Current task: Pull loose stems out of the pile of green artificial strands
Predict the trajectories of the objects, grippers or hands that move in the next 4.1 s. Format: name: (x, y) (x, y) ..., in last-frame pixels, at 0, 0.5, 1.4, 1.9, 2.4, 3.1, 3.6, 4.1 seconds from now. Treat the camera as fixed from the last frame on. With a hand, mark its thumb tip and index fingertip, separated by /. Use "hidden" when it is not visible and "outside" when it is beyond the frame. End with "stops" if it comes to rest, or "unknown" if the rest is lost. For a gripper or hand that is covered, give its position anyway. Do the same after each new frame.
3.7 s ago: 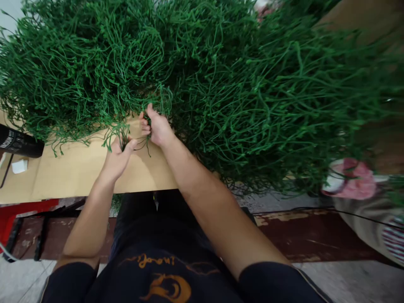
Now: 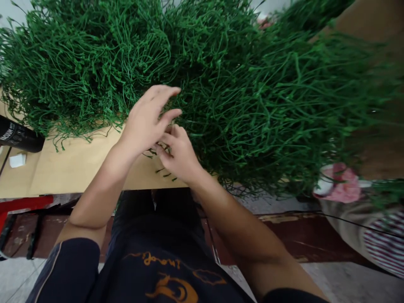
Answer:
tangled bunch of green stems: (153, 150) (145, 138) (130, 141) (134, 145) (137, 142) (138, 149) stops
green artificial sprig: hidden hidden hidden hidden hidden (150, 156) (161, 151) hidden
left hand: (183, 111)/(182, 100) (138, 124)/(134, 135) (125, 131)/(125, 139) (127, 134)/(127, 141) (129, 133)/(130, 135) (134, 137)/(136, 142) (138, 136)/(137, 142) (138, 132)/(134, 142)
right hand: (153, 145)/(151, 144) (149, 131)/(154, 130) unknown

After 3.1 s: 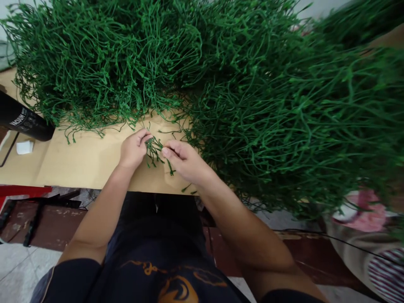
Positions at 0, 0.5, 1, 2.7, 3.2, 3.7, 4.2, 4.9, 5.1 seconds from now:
tangled bunch of green stems: (153, 149) (154, 149) (155, 146) (138, 135) (123, 138) (89, 150) (54, 202) hidden hidden
green artificial sprig: (168, 158) (182, 155) hidden hidden hidden hidden hidden hidden hidden
long branched green sprig: hidden hidden hidden hidden (172, 140) (186, 154) (210, 126) (215, 114) (191, 113)
left hand: (150, 136)/(150, 141) (154, 135)/(152, 142) (155, 130)/(149, 141) (132, 118)/(134, 131) (112, 120)/(120, 130) (69, 122)/(74, 136) (33, 183)/(50, 186) (87, 199)/(87, 200) (126, 174)/(126, 171)
right hand: (160, 151)/(170, 158) (177, 149)/(180, 160) (368, 53)/(280, 97) unknown

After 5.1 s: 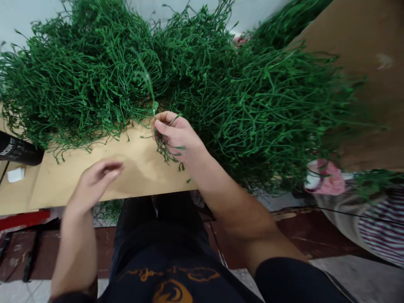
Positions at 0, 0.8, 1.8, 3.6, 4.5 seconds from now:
long branched green sprig: (158, 122) (167, 116) (153, 143) hidden hidden
thin green strand: hidden (141, 142) (134, 145) (116, 148) (83, 154)
left hand: (112, 184)/(114, 181) (139, 128)/(145, 134) (140, 116)/(150, 121) (91, 111)/(105, 121) (52, 126)/(68, 135)
right hand: (152, 117)/(157, 121) (163, 99)/(166, 107) (136, 139)/(145, 141) (175, 128)/(185, 106) (139, 190)/(144, 202)

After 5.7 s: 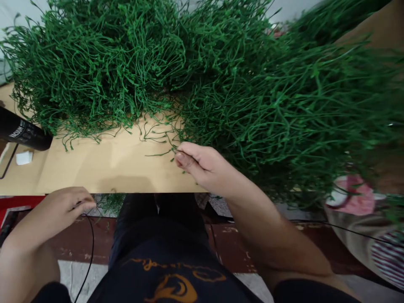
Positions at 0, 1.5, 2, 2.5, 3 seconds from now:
short green stem piece: (153, 135) (153, 135) (155, 130) (151, 141) (143, 147)
left hand: (96, 205)/(96, 207) (106, 208)/(112, 211) (91, 199)/(97, 196) (146, 148)/(145, 137) (141, 119)/(139, 131)

